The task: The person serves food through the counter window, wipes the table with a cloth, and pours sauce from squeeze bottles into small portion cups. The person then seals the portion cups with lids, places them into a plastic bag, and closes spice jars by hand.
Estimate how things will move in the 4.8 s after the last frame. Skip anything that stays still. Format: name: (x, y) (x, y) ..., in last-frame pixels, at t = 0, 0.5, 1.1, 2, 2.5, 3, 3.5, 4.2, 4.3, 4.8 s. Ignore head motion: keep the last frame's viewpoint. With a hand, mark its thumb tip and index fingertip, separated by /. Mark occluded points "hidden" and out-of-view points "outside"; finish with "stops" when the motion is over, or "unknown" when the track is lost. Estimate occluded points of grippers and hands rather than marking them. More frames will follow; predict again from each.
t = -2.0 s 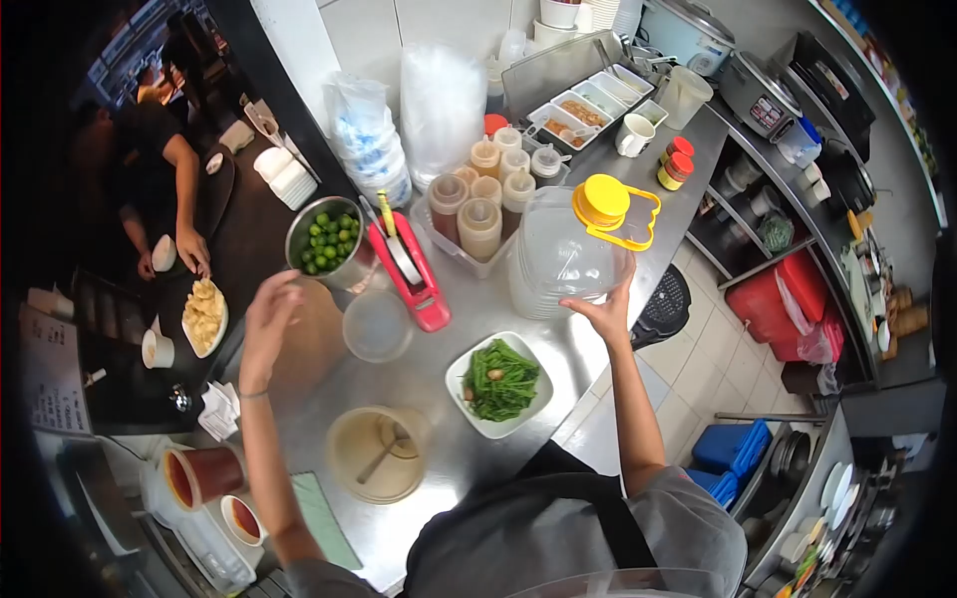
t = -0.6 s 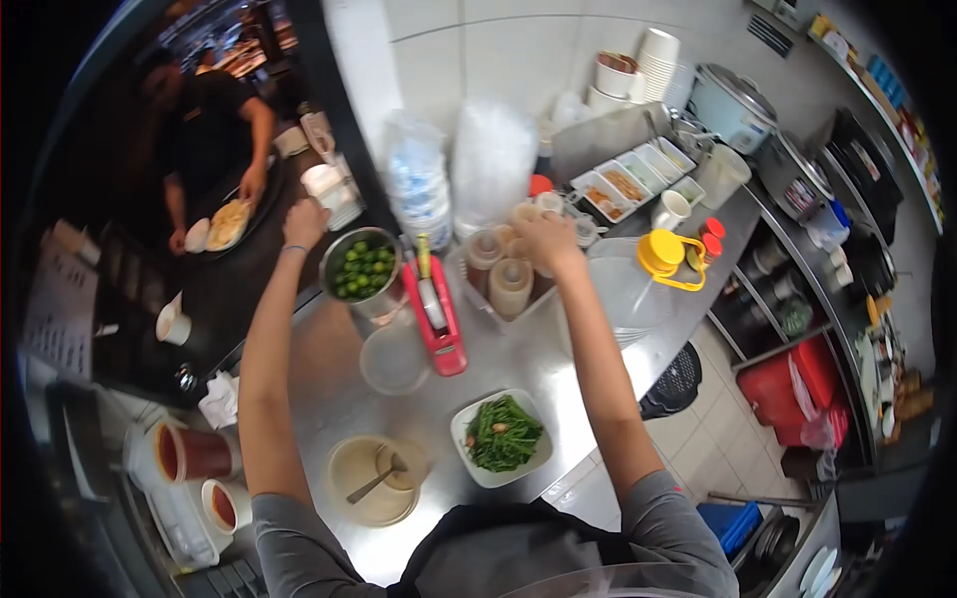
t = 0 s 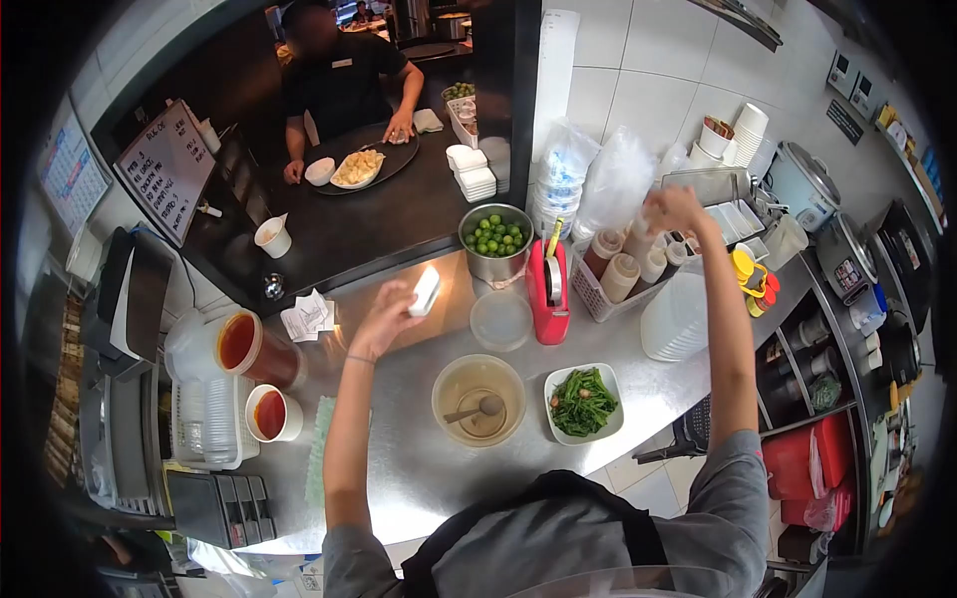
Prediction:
small white square sauce dish: (425, 292) (386, 328) (390, 325) (388, 327) (388, 327) (391, 316) (364, 258) (329, 150) stops
squeeze bottle of brown sauce: (644, 232) (457, 246) (416, 281) (405, 288) (409, 288) (414, 293) (481, 214) (644, 229) (644, 236) (631, 239)
left hand: (410, 292)/(406, 284) (396, 336)/(367, 329) (392, 333)/(354, 324) (390, 335)/(350, 325) (390, 335)/(354, 324) (392, 321)/(358, 316) (380, 253)/(348, 248) (394, 321)/(374, 308) (406, 365)/(404, 359) (425, 403)/(430, 402)
right hand: (651, 229)/(651, 207) (461, 244)/(464, 213) (404, 292)/(408, 258) (391, 300)/(385, 292) (397, 296)/(390, 290) (420, 306)/(406, 281) (467, 227)/(483, 193) (628, 229)/(656, 203) (632, 240)/(654, 213) (627, 255)/(636, 240)

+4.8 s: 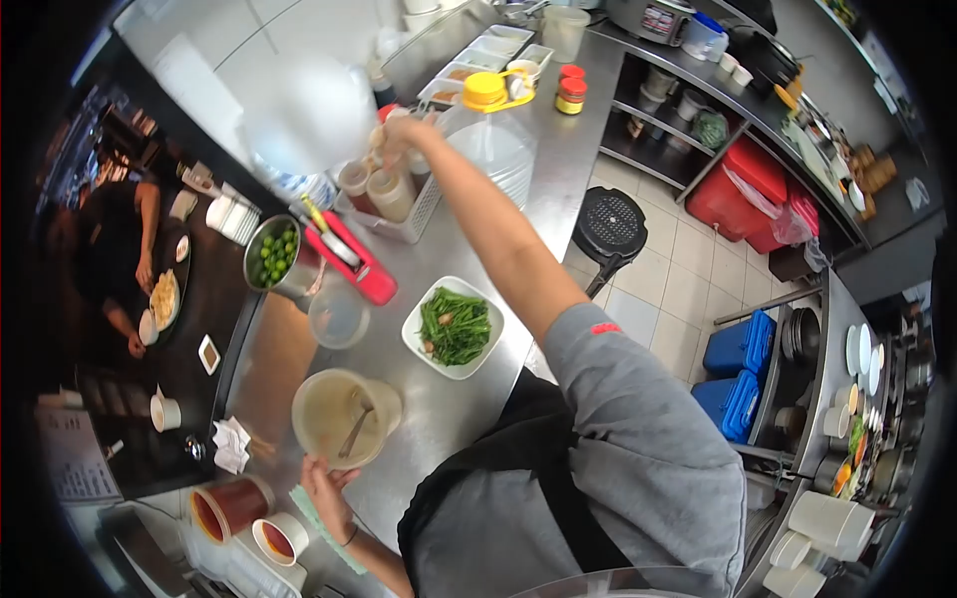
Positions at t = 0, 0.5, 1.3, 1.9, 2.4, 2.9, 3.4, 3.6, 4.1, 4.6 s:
translucent plastic tub with spoon: (345, 417) (378, 364) (545, 106) stops
green cloth: (321, 523) (321, 523) (321, 523) (321, 523) (353, 509) (336, 466) (333, 459) (378, 466) (448, 440) (519, 276)
left hand: (316, 454)/(322, 447) (297, 404)/(308, 378) (551, 115)/(538, 126) (339, 481)/(335, 476) (390, 501)/(388, 504) (350, 450)/(333, 454) (379, 462)/(361, 453) (404, 476)/(395, 467) (416, 512)/(389, 474) outside
right hand: (384, 168)/(388, 146) (377, 157)/(378, 136) (665, 176)/(650, 168) (514, 233)/(504, 229) (434, 513)/(413, 512) (408, 353)/(397, 320) (487, 295)/(494, 280) (456, 320)/(469, 272) (468, 425)/(435, 414) (503, 264)/(505, 252)

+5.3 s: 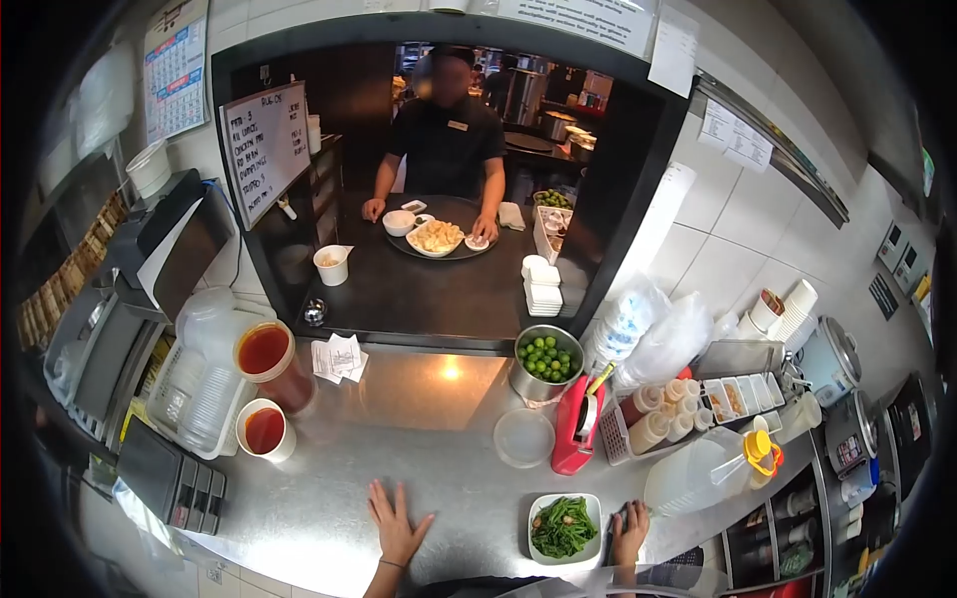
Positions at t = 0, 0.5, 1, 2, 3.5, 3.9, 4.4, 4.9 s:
green cloth: (619, 531) (617, 542) (597, 560) (591, 557) (552, 531) (530, 561) (514, 546) (545, 541)
white square plate of green vegetables: (564, 528) (564, 528) (563, 527) (508, 529) (496, 522) (495, 517) (483, 504) (471, 505)
left hand: (429, 513)/(399, 482) (426, 517)/(414, 492) (533, 543)/(527, 516) (483, 531)/(479, 532) (453, 505)/(455, 504) (462, 546)/(461, 544) (446, 508)/(449, 510) (430, 510)/(430, 502)
right hand: (615, 515)/(630, 500) (617, 522)/(636, 507) (599, 548)/(600, 530) (619, 538)/(618, 537) (543, 509)/(541, 508) (540, 540)/(540, 535) (525, 520)/(525, 517) (565, 511)/(565, 508)

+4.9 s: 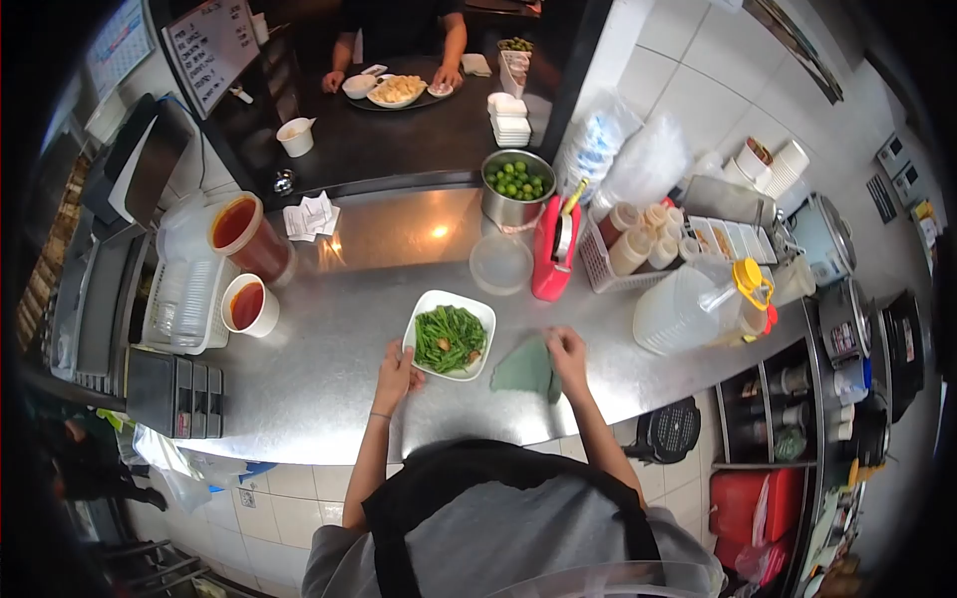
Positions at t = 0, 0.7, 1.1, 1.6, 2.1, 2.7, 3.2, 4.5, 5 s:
green cloth: (526, 369) (516, 365) (519, 360) (516, 359) (495, 348) (469, 358) (477, 348) (497, 361) (504, 362)
white square plate of green vegetables: (449, 336) (404, 253) (397, 154) (422, 62) stops
left hand: (408, 346)/(408, 340) (370, 261)/(370, 256) (380, 155)/(379, 153) (503, 318)/(506, 298) (479, 340)/(476, 302) (475, 358)/(458, 325) (483, 345)/(472, 311) (494, 359)/(491, 334) (550, 159)/(550, 156)
right hand: (546, 337)/(547, 335) (529, 358)/(537, 353) (529, 356)/(539, 351) (535, 348)/(541, 346) (549, 316)/(539, 282) outside outside (519, 379)/(506, 353) (615, 393)/(605, 366)

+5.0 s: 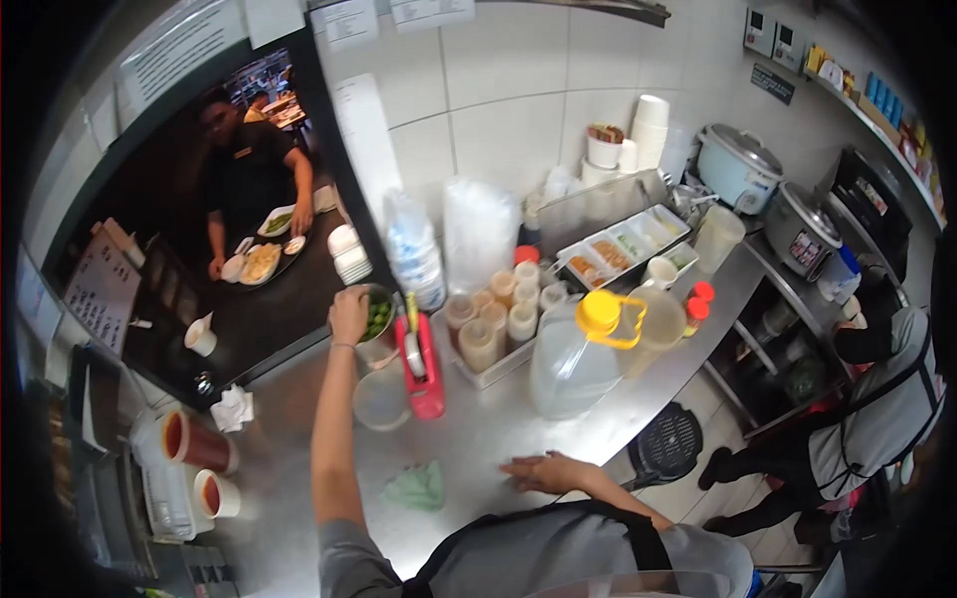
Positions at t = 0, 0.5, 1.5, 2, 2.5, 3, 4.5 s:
small white square sauce dish: hidden hidden (326, 505) (334, 485) (342, 495) (339, 472) (308, 385)
squeeze bottle of brown sauce: (481, 300) (481, 300) (490, 292) (433, 419) (453, 437) (382, 451) (414, 443)
left hand: (365, 293)/(366, 289) (348, 236)/(338, 219) (337, 501)/(317, 494) (350, 501)/(316, 467) (350, 513)/(322, 480) (349, 489)/(316, 459) (321, 402)/(294, 370)
right hand: (520, 487)/(502, 463) (694, 398)/(692, 407) (493, 288)/(478, 258) (430, 419)/(436, 380) (434, 453)/(447, 418) (389, 462)/(364, 440) (399, 468)/(401, 426)

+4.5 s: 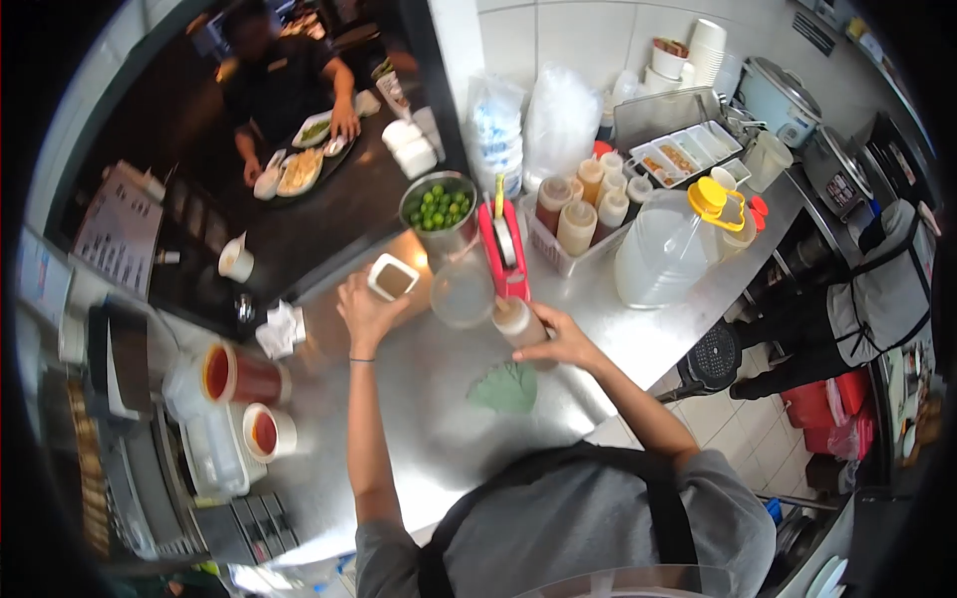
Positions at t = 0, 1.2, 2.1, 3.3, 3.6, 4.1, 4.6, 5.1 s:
small white square sauce dish: (392, 278) (368, 202) stops
squeeze bottle of brown sauce: (522, 330) (612, 157) (596, 188) (573, 187) stops
green cloth: (504, 389) (504, 389) (514, 408) (545, 330) stops
clear round plastic lid: (464, 295) (464, 295) (464, 295) (464, 295) (461, 298) (468, 363) (572, 373) (691, 367)
left hand: (409, 296)/(373, 264) (481, 379)/(471, 355) (502, 430)/(493, 421) (503, 371)/(478, 340) (488, 347)/(469, 321) (482, 395)/(475, 385) (572, 423)/(576, 410) (675, 394)/(686, 389)
right hand: (516, 357)/(512, 310) (596, 157)/(634, 121) (595, 202)/(591, 176) (547, 398)/(534, 358) (551, 397)/(533, 360) (548, 396)/(533, 356) (617, 375)/(611, 358) (752, 297)/(748, 288)

